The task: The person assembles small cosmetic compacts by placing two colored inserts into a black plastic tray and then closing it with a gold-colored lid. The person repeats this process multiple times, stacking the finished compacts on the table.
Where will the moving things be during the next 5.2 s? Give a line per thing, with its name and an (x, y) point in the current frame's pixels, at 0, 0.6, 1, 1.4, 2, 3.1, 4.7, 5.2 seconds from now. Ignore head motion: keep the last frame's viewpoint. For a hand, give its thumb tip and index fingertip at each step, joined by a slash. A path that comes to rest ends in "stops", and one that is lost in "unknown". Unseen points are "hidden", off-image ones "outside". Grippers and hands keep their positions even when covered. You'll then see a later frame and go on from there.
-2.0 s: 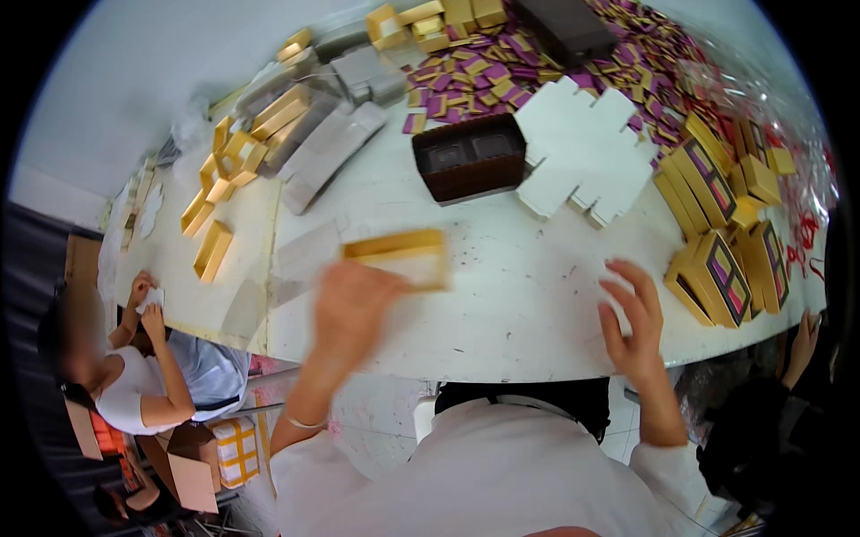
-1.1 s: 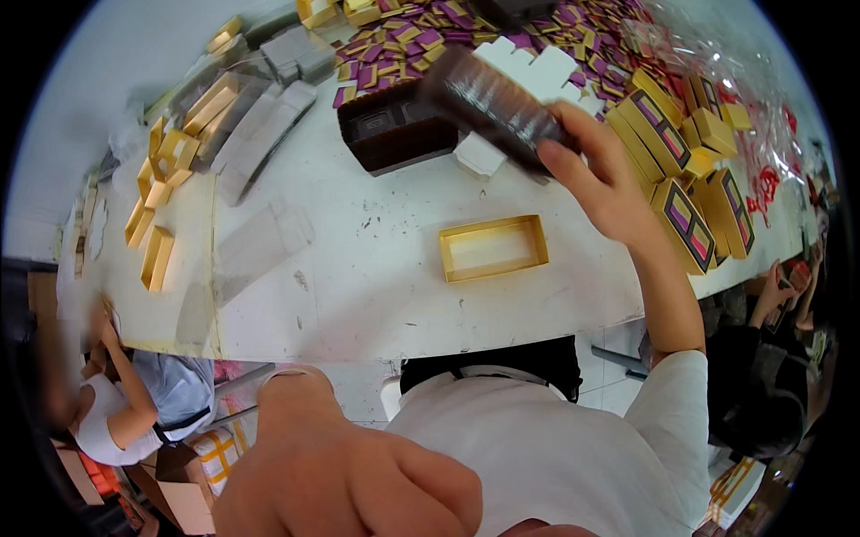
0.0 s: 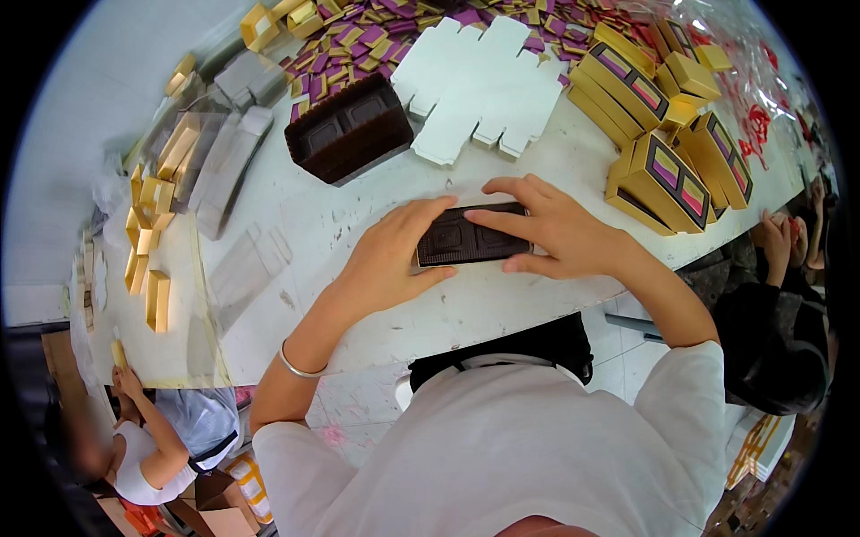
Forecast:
gold cardboard box base: (470, 238) (472, 238) (471, 232) (469, 233) (473, 238) (506, 226) (508, 225) (512, 217)
dark brown plastic tray: (472, 234) (471, 233) (471, 227) (470, 228) (473, 233) (506, 220) (511, 217) (514, 211)
purple and gold wrapped square: hidden hidden hidden hidden hidden (490, 125) (486, 231) (487, 224)
left hand: (452, 276)/(454, 201) (458, 270)/(465, 201) (455, 266)/(465, 201) (453, 266)/(461, 200) (460, 273)/(469, 205) (490, 262)/(477, 199) (485, 285)/(475, 207) (486, 267)/(479, 196)
right hand: (512, 263)/(482, 221) (542, 262)/(520, 256) (522, 269)/(509, 243) (528, 246)/(520, 222) (512, 221)/(516, 209) (472, 142)/(482, 117) (625, 19)/(626, 16) (617, 11)/(625, 14)

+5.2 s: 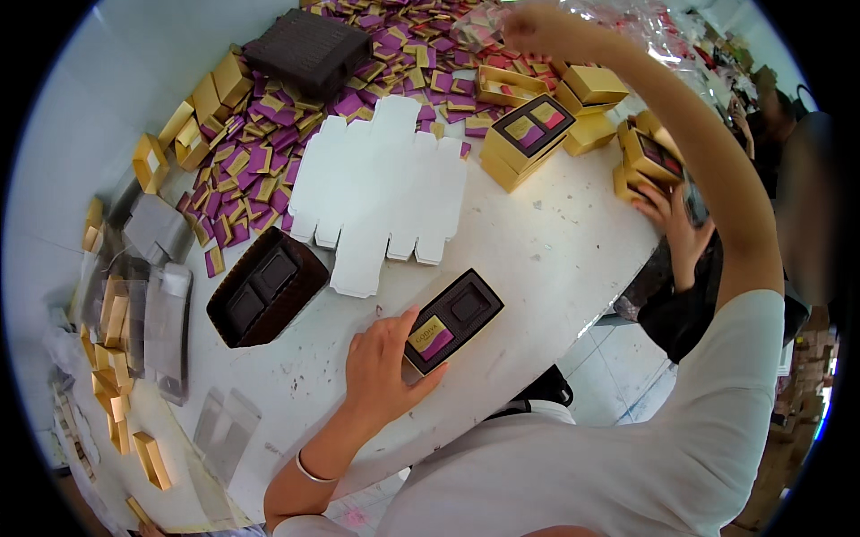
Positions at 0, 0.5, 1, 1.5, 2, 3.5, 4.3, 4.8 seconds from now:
gold cardboard box base: (451, 322) (455, 326) (454, 322) (455, 317) (455, 317) (602, 227) stops
dark brown plastic tray: (451, 320) (457, 323) (455, 319) (456, 316) (457, 319) (613, 224) stops
purple and gold wrapped square: (430, 337) (435, 338) (434, 335) (436, 329) (438, 328) (595, 222) stops
pink and gold wrapped square: hidden (501, 74) (478, 88) (499, 304) (477, 309) (622, 225) stops
gold cardboard box base: hidden hidden hidden hidden hidden (369, 374) (437, 314) (478, 307)
dark brown plastic tray: (262, 286) (262, 286) (262, 286) (262, 286) (262, 286) (259, 289) (513, 287) (493, 305)
left hand: (442, 366)/(414, 310) (445, 366)/(419, 309) (443, 366)/(418, 309) (443, 362)/(421, 306) (445, 361)/(428, 304) (369, 408)/(359, 406) (424, 348)/(406, 302) (453, 342)/(443, 282)
right hand: (509, 45)/(518, 45) (498, 93)/(512, 87) (494, 69)/(440, 74) (502, 324)/(491, 284) (489, 320)/(484, 312) (317, 288)/(302, 279) (503, 247)/(514, 260) (519, 318)/(506, 282)

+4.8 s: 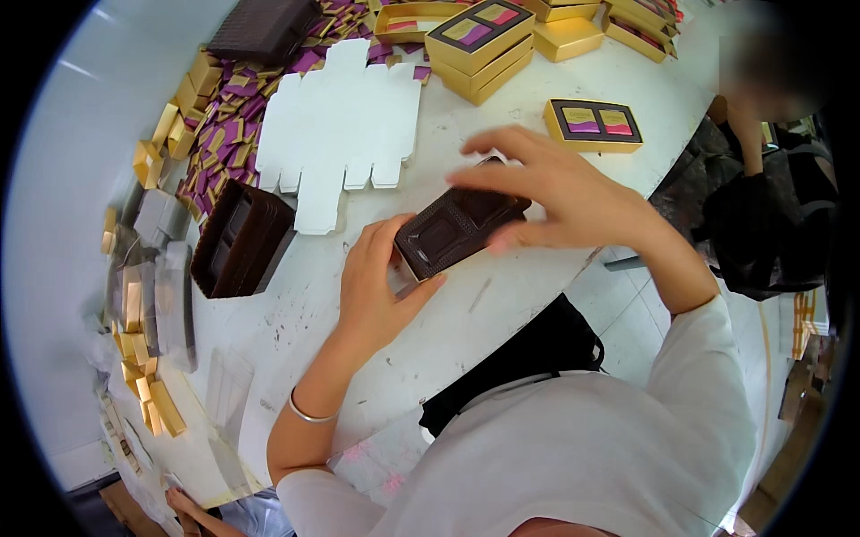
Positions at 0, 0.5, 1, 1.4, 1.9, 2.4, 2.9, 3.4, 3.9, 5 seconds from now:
gold cardboard box base: (457, 234) (464, 238) (458, 249) (451, 257) (460, 253) (464, 254) (461, 242) (463, 241) (457, 249) (471, 250)
dark brown plastic tray: (460, 223) (466, 233) (461, 245) (452, 251) (462, 248) (465, 247) (462, 238) (464, 237) (458, 244) (466, 241)
pink and gold wrapped square: hidden hidden hidden hidden hidden hidden (504, 136) (542, 156) (482, 233) (495, 230)
open gold box with white interior: (414, 21) (414, 21) (414, 21) (414, 21) (414, 21) (414, 21) (414, 21) (414, 21) (414, 21) (440, 23)
left hand: (435, 277)/(409, 208) (430, 282)/(416, 219) (434, 289)/(412, 221) (440, 296)/(415, 225) (449, 301)/(416, 237) (448, 303)/(425, 236) (444, 290)/(418, 225) (443, 289)/(419, 223) (440, 293)/(420, 226) (451, 299)/(431, 230)
right hand: (493, 236)/(469, 193) (526, 250)/(495, 219) (527, 234)/(504, 220) (516, 333)/(486, 223) outside outside (507, 131)/(486, 122) (541, 152)/(527, 140) (494, 238)/(484, 225) (426, 28)/(420, 21)

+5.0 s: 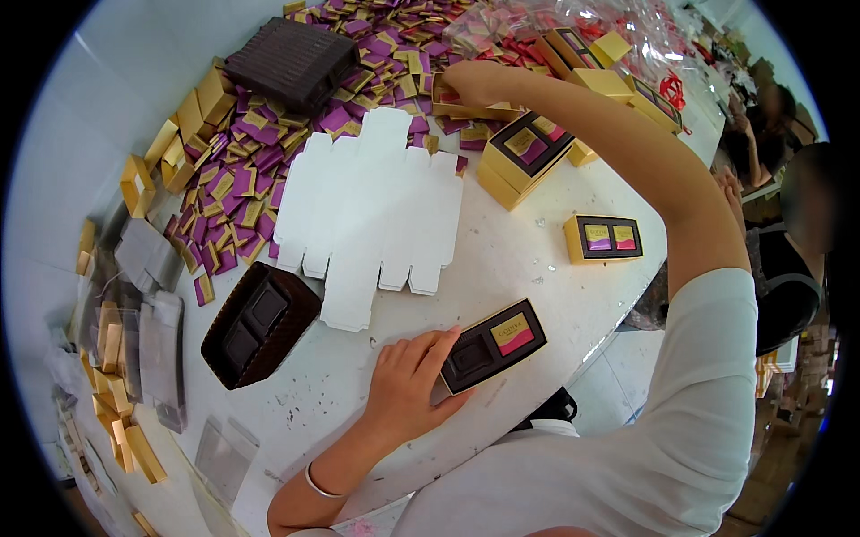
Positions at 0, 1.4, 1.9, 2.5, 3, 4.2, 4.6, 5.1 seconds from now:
gold cardboard box base: (489, 349) (487, 337) (488, 339) (477, 347) (560, 327) (612, 248) stops
dark brown plastic tray: (490, 346) (487, 336) (490, 338) (479, 346) (567, 325) (617, 245) stops
pink and gold wrapped square: (512, 333) (506, 324) (512, 320) (557, 321) (591, 320) (632, 255) stops
purple and gold wrapped square: hidden (550, 352) (472, 368) (462, 355) (553, 325) (605, 235) stops
left hand: (464, 388)/(456, 331) (463, 380)/(453, 323) (464, 379)/(458, 322) (462, 382)/(453, 326) (470, 393)/(451, 328) (151, 410)/(113, 402) (158, 436)/(135, 430) (211, 490)/(166, 485)
right hand: (458, 101)/(451, 91) (562, 344)/(564, 349) (496, 378)/(487, 366) (473, 362)/(475, 351) (566, 354)/(570, 328) (483, 352)/(469, 338) (283, 346)/(249, 325) (232, 336)/(237, 331)

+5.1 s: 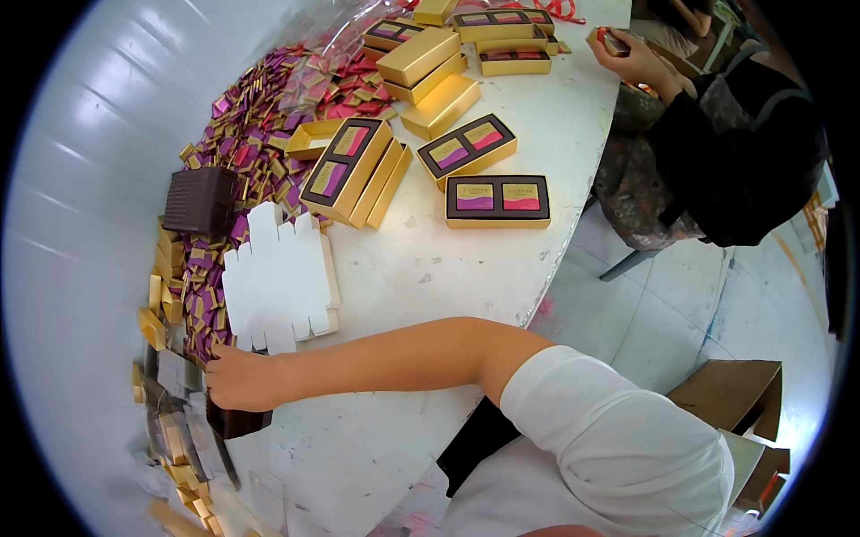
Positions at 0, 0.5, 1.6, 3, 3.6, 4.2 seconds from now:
gold cardboard box base: hidden (356, 411) (357, 404) (369, 398) (371, 399) (358, 405)
dark brown plastic tray: (231, 400) (132, 439) (337, 392) (361, 396) (364, 397) (355, 404)
left hand: (247, 524)/(214, 524) (370, 433)/(315, 392) (369, 425)/(306, 395) (374, 430)/(326, 395) (381, 431)/(329, 394) (381, 431)/(333, 396)
right hand: (230, 409)/(233, 405) (181, 444)/(184, 416) (317, 384)/(304, 348) (368, 360)/(364, 386) (371, 392)/(355, 370) (384, 400)/(377, 390)

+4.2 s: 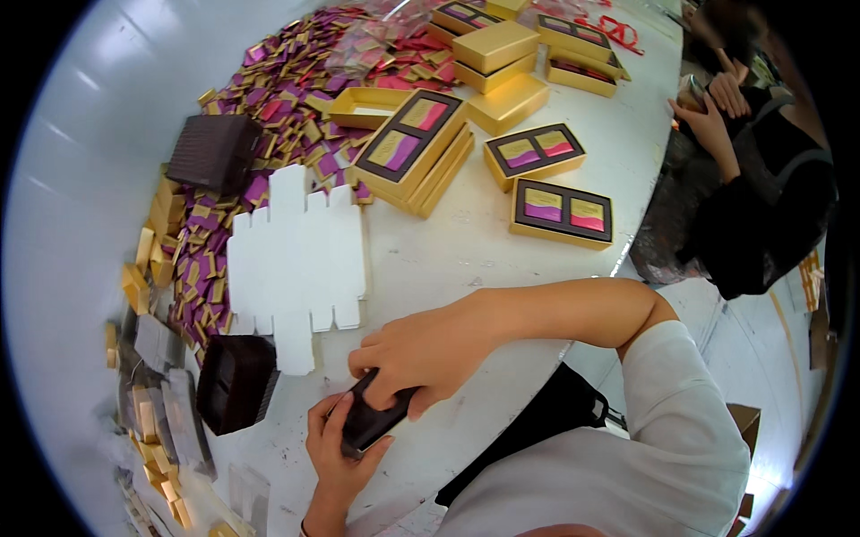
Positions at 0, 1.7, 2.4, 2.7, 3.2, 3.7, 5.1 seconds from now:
gold cardboard box base: (378, 409) (385, 405) (409, 401) (410, 404) (403, 400) (390, 395) (396, 391)
dark brown plastic tray: (376, 408) (385, 402) (408, 399) (412, 405) (403, 398) (389, 394) (395, 388)
pink and gold wrapped square: hidden hidden hidden (416, 70) (353, 85) (398, 402) (380, 404)
left hand: (395, 437)/(348, 395) (399, 434)/(357, 397) (410, 438)/(375, 397) (414, 446)/(379, 404) (408, 439)/(371, 397) (404, 423)/(353, 381) (405, 426)/(350, 381)
right hand: (412, 408)/(406, 397) (422, 415)/(403, 394) (421, 70)/(421, 60) (426, 90)/(424, 74) (347, 88)/(347, 76) (417, 394)/(384, 393) (323, 217)/(319, 207)

